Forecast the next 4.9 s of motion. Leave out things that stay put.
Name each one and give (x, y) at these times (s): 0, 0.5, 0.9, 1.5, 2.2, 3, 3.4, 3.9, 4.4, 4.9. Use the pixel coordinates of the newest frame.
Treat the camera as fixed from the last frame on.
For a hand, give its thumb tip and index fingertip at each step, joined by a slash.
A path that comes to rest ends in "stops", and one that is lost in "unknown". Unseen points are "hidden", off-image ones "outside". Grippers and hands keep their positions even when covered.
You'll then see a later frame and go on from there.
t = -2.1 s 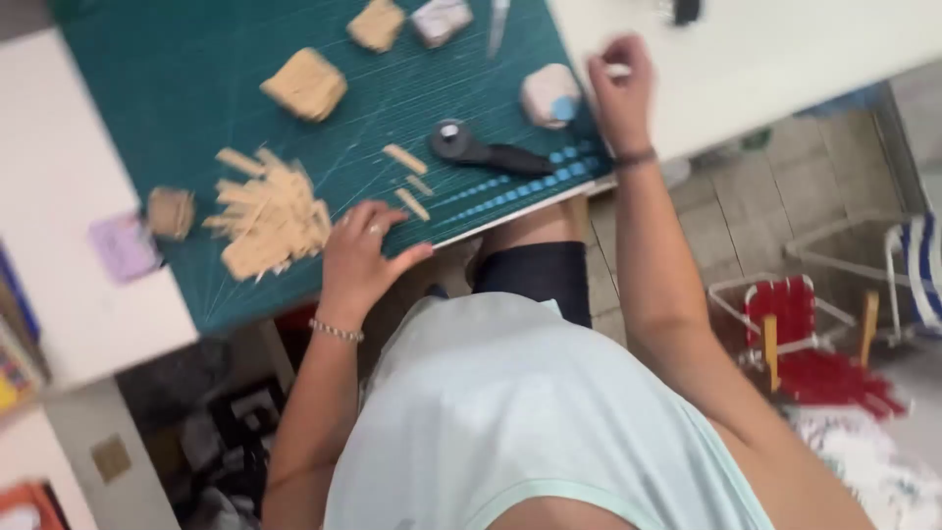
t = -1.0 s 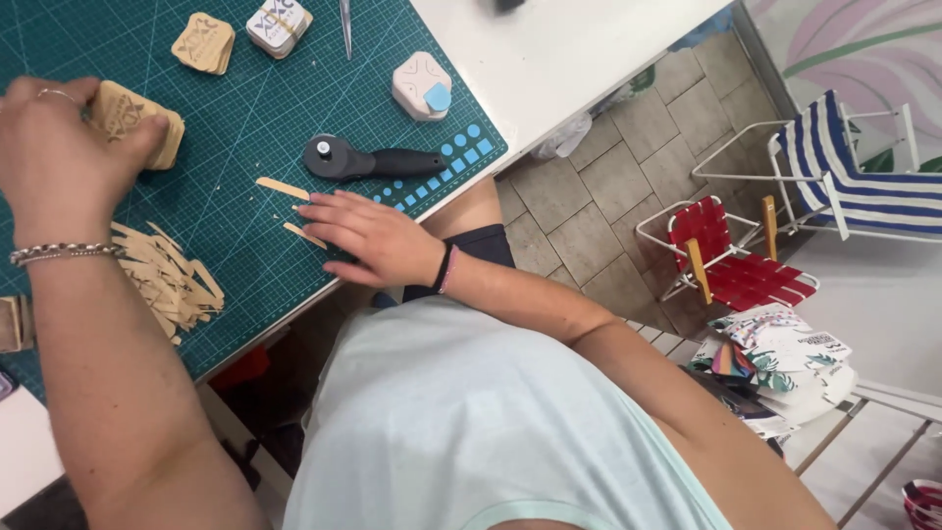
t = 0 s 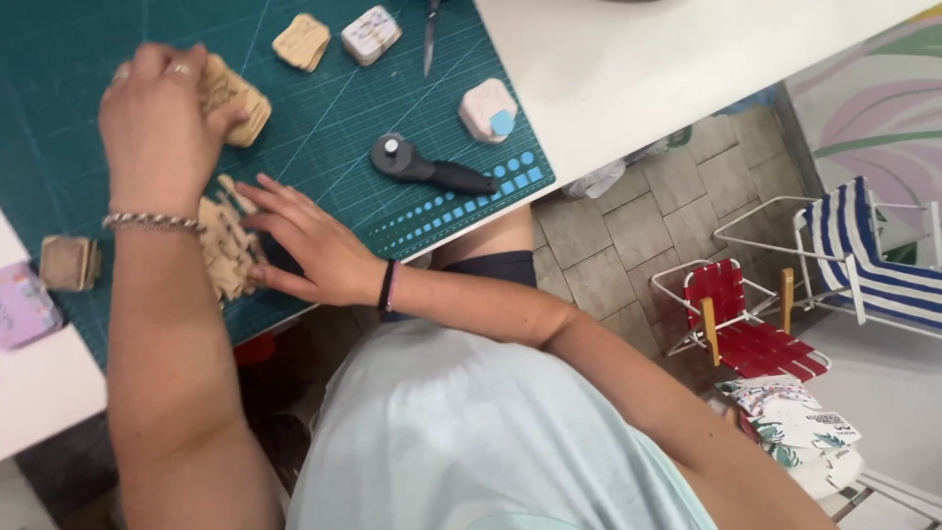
printed kraft paper tag: (221, 88) (242, 85) (390, 222) (374, 224) (378, 211) stops
thin kraft paper strips: (315, 230) (293, 229) stops
left hand: (236, 113)/(199, 53) (248, 111)/(215, 43) (365, 214)/(381, 203) (377, 234)/(392, 217) (377, 237)/(378, 215) (374, 230)/(371, 200) (372, 229)/(353, 190) stops
right hand: (252, 274)/(240, 226) (349, 195)/(338, 174) (374, 181)/(351, 165) (395, 218)/(389, 196) (496, 245)/(506, 227) (494, 250)/(533, 215) (494, 284)/(496, 249) (442, 213)/(439, 193) (420, 187)/(419, 153) (420, 187)/(419, 159)

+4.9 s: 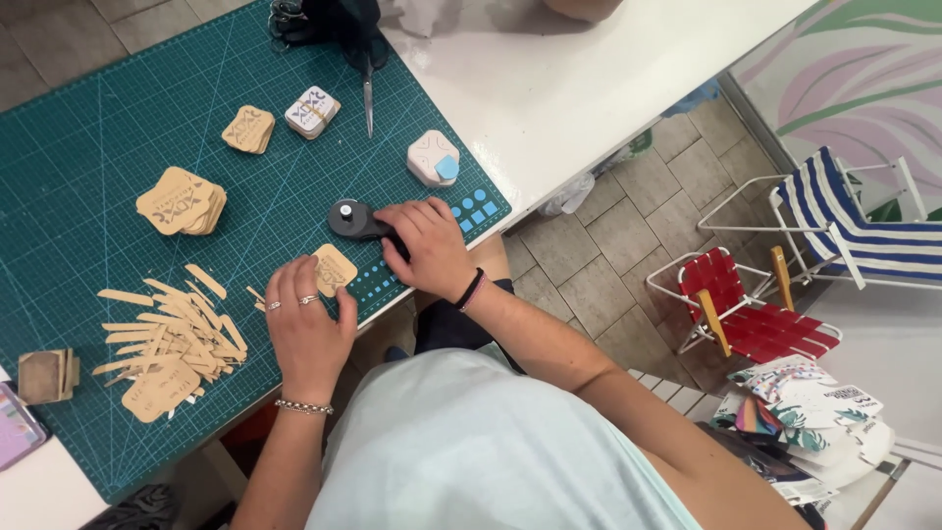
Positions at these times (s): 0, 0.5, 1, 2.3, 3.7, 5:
black rotary cutter: (383, 225) (383, 225) (381, 225) (403, 201) (776, 458) (430, 319)
printed kraft paper tag: (331, 269) (332, 271) (332, 269) (334, 267) (339, 271) (358, 257)
left hand: (337, 289)/(316, 258) (338, 289)/(317, 258) (339, 289)/(316, 258) (335, 287)/(312, 260) (342, 288)/(320, 261) (362, 278)/(345, 250)
right hand: (380, 240)/(375, 214) (380, 239)/(376, 216) (381, 239)/(377, 216) (415, 223)/(411, 192) (705, 484)/(739, 286) (419, 318)/(421, 334)

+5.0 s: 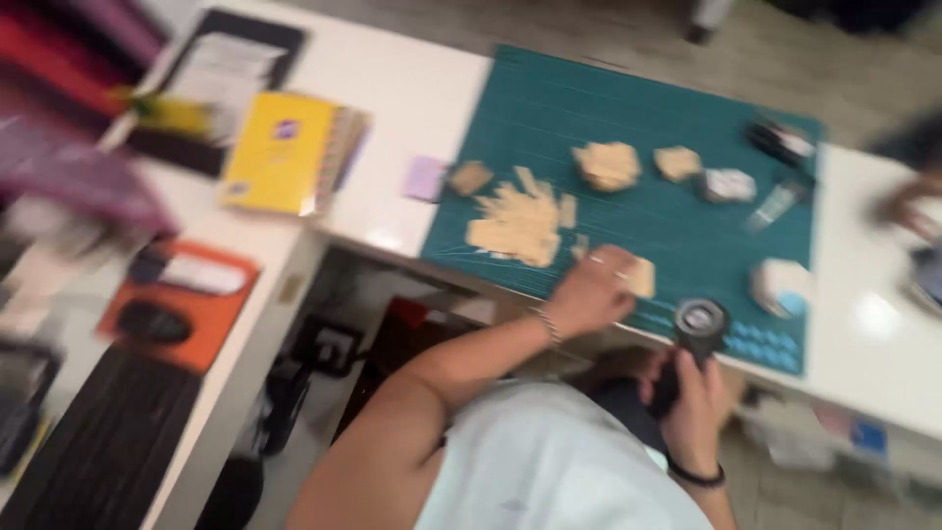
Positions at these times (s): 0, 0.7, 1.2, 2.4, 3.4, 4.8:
black rotary cutter: (687, 353) (672, 336) (655, 325) (649, 320) stops
printed kraft paper tag: (636, 277) (615, 288) (611, 281) stops
left hand: (625, 293)/(631, 266) (602, 299)/(607, 274) (608, 296)/(606, 263) stops
right hand: (677, 346)/(663, 359) (662, 348)/(656, 356) (653, 336)/(658, 337) (642, 327)/(659, 345) (644, 328)/(656, 332) (638, 334)/(663, 339)

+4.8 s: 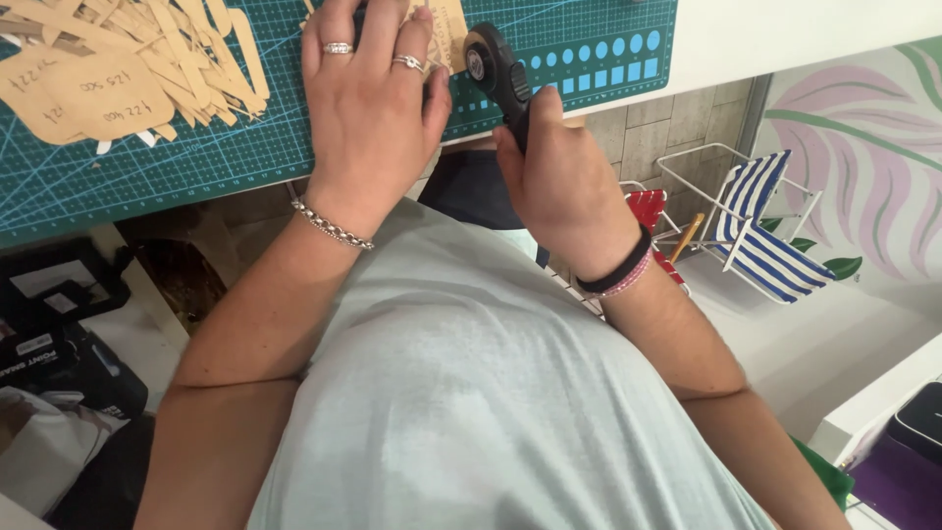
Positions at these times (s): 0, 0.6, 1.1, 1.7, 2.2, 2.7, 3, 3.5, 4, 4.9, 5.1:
black rotary cutter: (511, 91) (514, 74) (494, 19) (574, 98) (521, 122) (506, 127) (508, 123) (506, 113) (507, 104) (495, 64) (491, 59)
printed kraft paper tag: (439, 35) (439, 28) (434, 30) (423, 55) (423, 78) (422, 77) (422, 76) (424, 72) stops
kraft paper offcut: hidden hidden (464, 11) (485, 44) (485, 44) (485, 44) (485, 44) (485, 44) (485, 44) hidden hidden
left hand: (439, 64)/(422, 15) (436, 61)/(425, 14) (435, 63)/(421, 15) (424, 88)/(390, 23) (427, 93)/(419, 48) (424, 91)/(422, 52) (427, 87)/(422, 54) (423, 85)/(422, 57) (422, 84)/(421, 52) (421, 86)/(419, 54) (422, 92)/(423, 57)
right hand: (501, 132)/(537, 129) (500, 118)/(540, 110) (471, 44)/(518, 18) (559, 140)/(569, 141) (515, 156)/(528, 149) (501, 161)/(524, 165) (501, 157)/(523, 158) (495, 149)/(532, 144) (498, 143)/(536, 141) (488, 109)/(527, 99) (477, 89)/(518, 63)

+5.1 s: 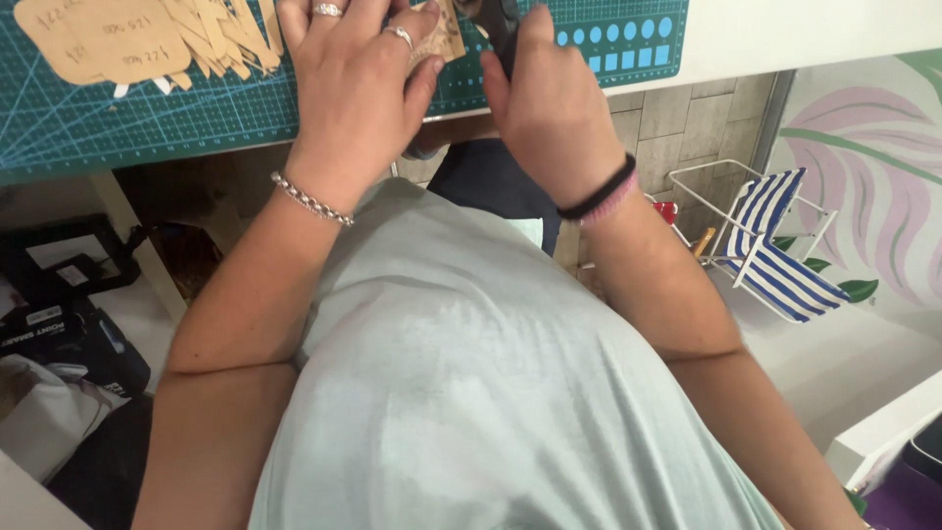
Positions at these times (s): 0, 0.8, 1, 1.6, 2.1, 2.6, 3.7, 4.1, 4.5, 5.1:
black rotary cutter: (502, 29) (507, 110) (501, 113) (496, 101) (494, 91) (491, 75) (483, 42) (521, 57) (505, 87) outside
printed kraft paper tag: (437, 32) (417, 55) (421, 58) (426, 56) (421, 49) (420, 42) (420, 60) (402, 50) (402, 60) (393, 30)
left hand: (432, 56)/(434, 18) (430, 90)/(399, 4) (426, 81)/(412, 12) (419, 68)/(412, 40) (413, 64)/(410, 37) (416, 68)/(410, 38) (410, 76)/(411, 47) (413, 74)/(380, 19) (407, 80)/(395, 37) (410, 33)/outside
right hand: (487, 59)/(528, 35) (499, 145)/(528, 143) (493, 148)/(525, 147) (489, 137)/(527, 138) (491, 130)/(531, 132) (487, 118)/(530, 114) (462, 52)/(500, 46) (507, 99)/(550, 98) (498, 122)/(538, 125) unknown

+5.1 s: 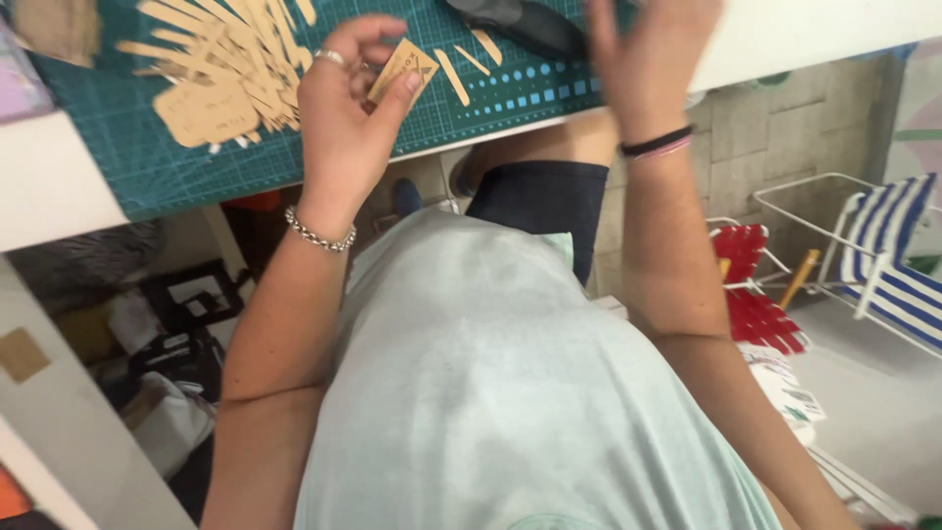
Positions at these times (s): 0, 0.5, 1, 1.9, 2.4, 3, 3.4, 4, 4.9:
printed kraft paper tag: (403, 74) (416, 65) (398, 100) (392, 99) (624, 150) (623, 281) (624, 362) (561, 397) (584, 383)
mate cup with metal straw: hidden hidden outside outside outside (735, 144) (759, 275) (712, 331) (734, 317)
left hand: (418, 75)/(403, 37) (409, 68)/(376, 62) (399, 101)/(380, 82) (391, 100)/(377, 85) (629, 143)/(598, 153) (626, 274)/(602, 279) (644, 375)/(605, 360) (586, 410)/(562, 398) (612, 399)/(584, 384)

